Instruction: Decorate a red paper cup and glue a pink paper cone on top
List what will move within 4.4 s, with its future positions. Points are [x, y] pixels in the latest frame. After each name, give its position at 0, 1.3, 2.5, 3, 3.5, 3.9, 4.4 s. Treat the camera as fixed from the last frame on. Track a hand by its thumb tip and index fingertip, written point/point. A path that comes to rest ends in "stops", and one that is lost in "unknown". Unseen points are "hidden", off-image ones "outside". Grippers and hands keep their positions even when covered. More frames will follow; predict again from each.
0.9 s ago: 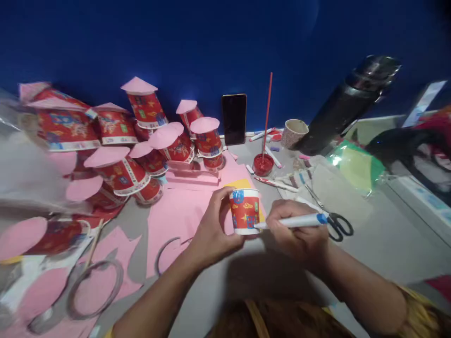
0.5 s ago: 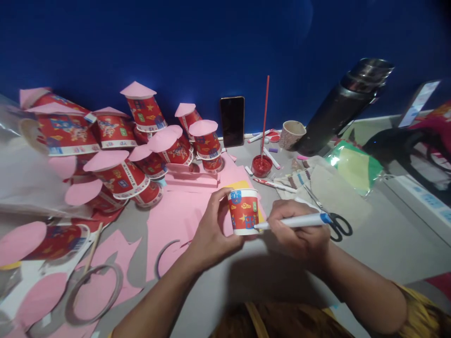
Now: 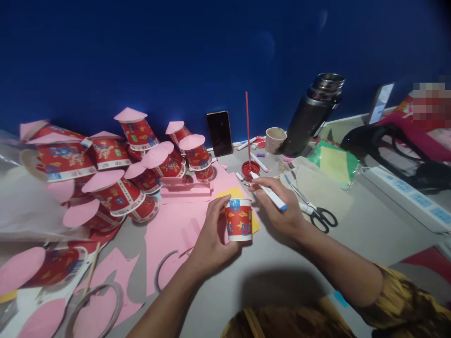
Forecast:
red patterned paper cup: [239, 220] [207, 197] [215, 201] [216, 205] [223, 210] [235, 223] [232, 225]
white marker with blue end: [269, 192] [271, 217] [254, 204] [250, 208] stops
left hand: [241, 240]/[231, 200] [213, 213]/[187, 187] [213, 216]/[198, 185] [212, 218]/[205, 191] [223, 227]/[202, 193] [230, 245]/[225, 200] [235, 244]/[224, 202]
right hand: [258, 192]/[252, 185] [248, 212]/[246, 217] [254, 213]/[243, 199] [256, 210]/[241, 204] [241, 231]/[238, 191] [246, 248]/[235, 198] [243, 246]/[233, 201]

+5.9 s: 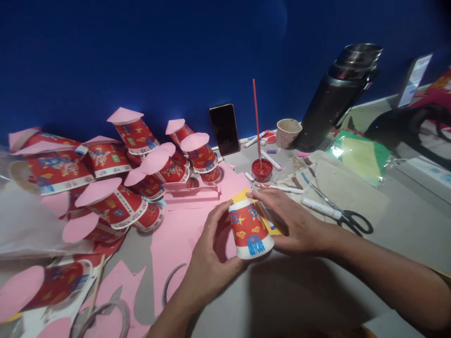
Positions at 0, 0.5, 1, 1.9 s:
red patterned paper cup: [250, 229] [248, 222] [231, 226] [232, 228]
white acrylic marker with red tip: [282, 188] [282, 188] [275, 187] [271, 188]
left hand: [252, 252]/[233, 206] [245, 247]/[231, 203] [244, 236]/[214, 200] [244, 236]/[219, 204]
right hand: [263, 234]/[250, 193] [263, 227]/[246, 201] [279, 192]/[269, 188] [278, 187]/[277, 189]

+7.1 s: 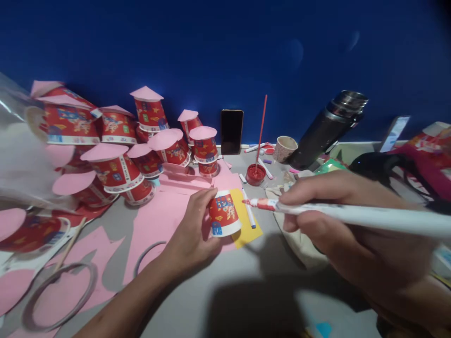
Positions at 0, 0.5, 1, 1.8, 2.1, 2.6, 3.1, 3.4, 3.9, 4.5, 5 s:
white acrylic marker with red tip: [345, 213] [274, 241] [270, 245] [270, 244] [270, 246] [271, 243] [275, 234] [274, 238] [272, 237] [272, 237] [279, 227]
right hand: [300, 220]/[287, 214] [255, 242]/[252, 244] [253, 244]/[246, 248] [253, 243]/[246, 247] [253, 243]/[248, 249] [254, 240]/[250, 247] [259, 231]/[256, 234] [256, 235]/[250, 239] [257, 234]/[252, 239] [257, 234]/[251, 239] [263, 225]/[257, 226]

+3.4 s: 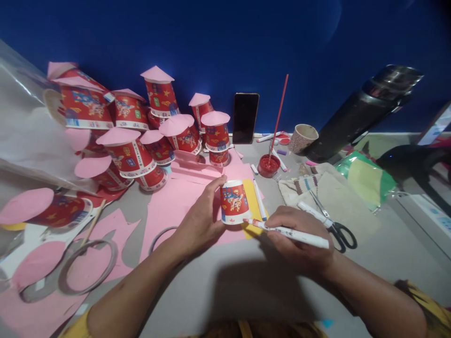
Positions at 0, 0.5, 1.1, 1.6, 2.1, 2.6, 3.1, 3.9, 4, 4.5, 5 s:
red patterned paper cup: [235, 203] [235, 203] [235, 202] [233, 201] [242, 208] [244, 215] [232, 201] [235, 203] [235, 203] [236, 203] [234, 199]
white acrylic marker with red tip: [289, 233] [287, 231] [287, 232] [296, 222] [274, 202] [268, 208] [296, 240] [295, 235] [296, 236] [293, 234] [305, 227]
left hand: [239, 219]/[226, 179] [240, 222]/[225, 179] [236, 217]/[226, 180] [237, 215]/[223, 178] [244, 231]/[231, 182] [243, 240]/[240, 186] [240, 221]/[224, 178] [240, 222]/[229, 181] [239, 222]/[229, 181] [244, 223]/[228, 180] [232, 219]/[223, 178]
right hand: [270, 228]/[263, 232] [270, 226]/[265, 231] [270, 226]/[264, 231] [278, 219]/[271, 219] [249, 233]/[258, 192] [248, 241]/[253, 194] [281, 239]/[265, 230] [275, 231]/[266, 233] [273, 232]/[264, 234] [274, 229]/[265, 233] [285, 222]/[277, 223]

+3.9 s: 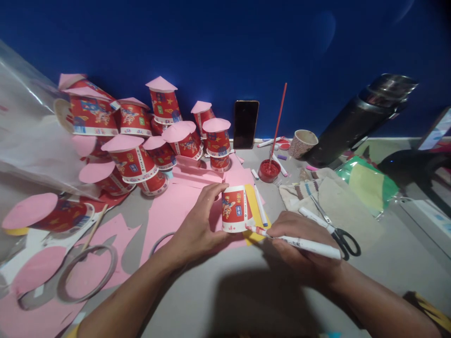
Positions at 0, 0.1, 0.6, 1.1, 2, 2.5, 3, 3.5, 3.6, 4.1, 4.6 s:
red patterned paper cup: [235, 208] [236, 209] [236, 208] [235, 205] [238, 208] [238, 207] [247, 211] [244, 219] [242, 217] [236, 212] [238, 212]
white acrylic marker with red tip: [296, 241] [297, 243] [294, 241] [306, 234] [306, 237] [309, 234] [293, 236] [272, 252] [276, 247] [294, 249] [292, 247]
left hand: [241, 228]/[230, 187] [240, 228]/[230, 187] [244, 229]/[229, 185] [232, 224]/[224, 183] [236, 229]/[230, 187] [238, 227]/[230, 186] [251, 246]/[234, 189] [246, 240]/[235, 191] [242, 236]/[232, 189] [236, 231]/[232, 191] [238, 232]/[235, 192]
right hand: [276, 237]/[267, 239] [274, 239]/[265, 241] [275, 235]/[266, 239] [286, 228]/[277, 229] [285, 235]/[278, 236] [289, 230]/[282, 234] [270, 231]/[272, 230] [259, 241]/[254, 240] [260, 241]/[256, 239] [269, 245]/[262, 245] [269, 242]/[261, 244]

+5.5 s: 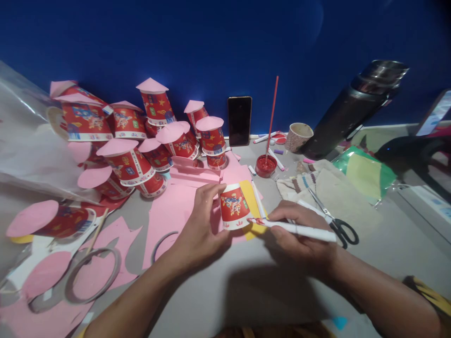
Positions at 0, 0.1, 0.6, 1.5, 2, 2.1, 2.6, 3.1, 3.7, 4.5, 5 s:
white acrylic marker with red tip: [294, 228] [296, 221] [296, 233] [299, 234] [294, 224] [286, 226] [287, 228] [311, 230] [308, 228] [305, 230] [310, 223]
right hand: [273, 223]/[267, 224] [276, 217]/[271, 216] [275, 227]/[268, 229] [276, 225]/[271, 234] [274, 222]/[269, 216] [266, 224]/[265, 219] [266, 221]/[266, 220] [290, 228]/[272, 219] [284, 227]/[281, 223] [281, 227]/[279, 227] [286, 223]/[285, 223]

